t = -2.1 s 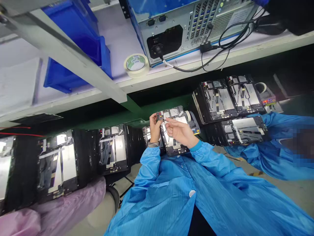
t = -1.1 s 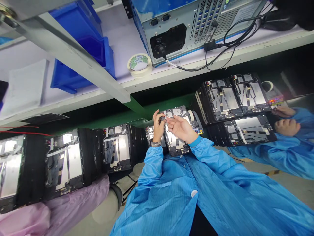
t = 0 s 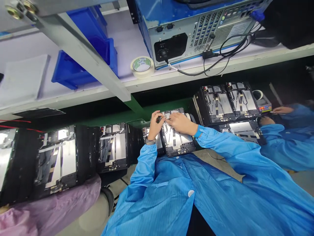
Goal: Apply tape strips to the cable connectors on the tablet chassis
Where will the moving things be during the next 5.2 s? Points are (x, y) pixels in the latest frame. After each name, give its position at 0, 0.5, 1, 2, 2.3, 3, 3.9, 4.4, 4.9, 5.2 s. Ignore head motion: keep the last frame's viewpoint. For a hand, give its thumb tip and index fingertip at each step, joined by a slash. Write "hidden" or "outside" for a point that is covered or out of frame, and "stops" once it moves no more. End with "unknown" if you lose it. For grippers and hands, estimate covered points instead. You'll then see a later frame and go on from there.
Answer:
open tablet chassis: (177, 132) (178, 132) (146, 141) (153, 141) stops
thin tape strip: hidden hidden hidden hidden hidden (195, 142) (190, 99) (180, 96) (179, 103) (178, 102)
left hand: (164, 118)/(164, 118) (167, 133)/(161, 126) (133, 148)/(128, 140) (145, 144)/(142, 140) (146, 143)/(144, 139) (173, 120)/(171, 114) (183, 117)/(179, 108) (182, 118)/(179, 111) stops
right hand: (172, 122)/(167, 122) (190, 137)/(189, 129) (176, 146)/(171, 136) (198, 141)/(198, 143) (194, 139)/(195, 141) (194, 139)/(197, 141) (185, 114)/(189, 101) (184, 116)/(181, 98) (185, 117)/(178, 105) (184, 118)/(178, 104)

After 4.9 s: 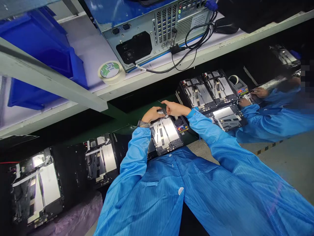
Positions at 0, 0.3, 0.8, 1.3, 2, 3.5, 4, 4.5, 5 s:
thin tape strip: (160, 102) (160, 101) (159, 101) (157, 100) (173, 100) (144, 109) (150, 123) (150, 122) (151, 121)
left hand: (165, 116)/(163, 110) (165, 115)/(163, 111) (165, 115)/(163, 111) (166, 116)/(163, 110) (164, 115)/(162, 108) (150, 122)/(144, 117) (149, 123)/(144, 117) (149, 123)/(150, 120) (149, 123)/(150, 120)
right hand: (169, 114)/(160, 104) (168, 115)/(160, 103) (166, 115)/(160, 103) (165, 115)/(159, 101) (169, 113)/(172, 102) (152, 119)/(146, 111) (153, 126)/(151, 122) (154, 122)/(151, 122) (158, 123)/(150, 121)

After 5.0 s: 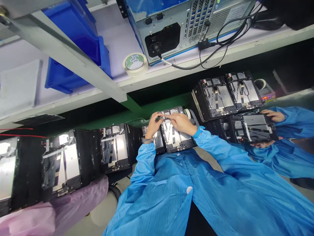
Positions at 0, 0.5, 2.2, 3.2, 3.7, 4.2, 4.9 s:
open tablet chassis: (177, 129) (177, 129) (154, 138) (154, 135) stops
thin tape strip: hidden hidden hidden (194, 136) (197, 137) (201, 102) (181, 95)
left hand: (162, 119)/(164, 116) (163, 118)/(163, 116) (147, 142)/(144, 138) (153, 130)/(153, 126) (181, 115)/(177, 107) (179, 111)/(173, 106) (180, 113)/(177, 108)
right hand: (172, 121)/(165, 118) (174, 117)/(167, 115) (202, 135)/(202, 136) (194, 134)/(198, 136) (198, 137)/(203, 137) (192, 114)/(201, 105) (181, 111)/(181, 97)

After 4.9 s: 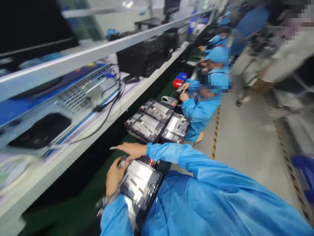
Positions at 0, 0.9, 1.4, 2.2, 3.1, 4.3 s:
thin tape strip: (113, 148) (109, 154) (113, 156) (111, 156) (122, 144) (95, 190)
left hand: (127, 161)/(123, 157) (127, 162)/(122, 158) (126, 163)/(122, 158) (127, 163)/(122, 158) (130, 163)/(123, 160) (114, 184)/(108, 184)
right hand: (126, 160)/(115, 149) (129, 159)/(112, 152) (129, 160)/(117, 156) (129, 162)/(115, 156) (127, 156)/(124, 144) (113, 179)/(98, 187)

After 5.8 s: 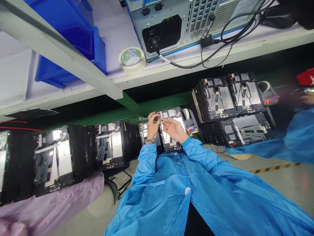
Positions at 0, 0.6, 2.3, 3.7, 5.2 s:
open tablet chassis: (174, 130) (174, 130) (147, 137) (150, 136) (150, 136)
left hand: (160, 120)/(160, 116) (160, 119)/(161, 117) (135, 142)/(133, 137) (153, 125)/(154, 122) (182, 116)/(178, 108)
right hand: (168, 119)/(164, 119) (166, 125)/(161, 120) (167, 142)/(163, 133) (191, 134)/(193, 137) (197, 133)/(203, 130)

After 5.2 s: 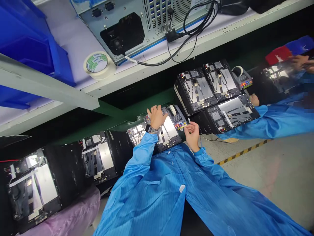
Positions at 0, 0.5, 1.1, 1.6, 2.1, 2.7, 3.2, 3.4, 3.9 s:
thin tape strip: (189, 120) (165, 96) (162, 96) (157, 102) (159, 96) (159, 106) (142, 114) (139, 115) (144, 109)
left hand: (167, 113)/(163, 106) (165, 114)/(161, 108) (165, 114)/(161, 109) (164, 114)/(161, 109) (164, 114)/(161, 109) (156, 109)/(154, 105) (147, 123)/(143, 118) stops
right hand: (185, 127)/(190, 123) (167, 112)/(166, 98) (168, 110)/(164, 97) (167, 113)/(159, 103) (166, 115)/(162, 99) (163, 119)/(161, 109) (152, 120)/(144, 114) (151, 119)/(141, 115) (151, 119)/(147, 112)

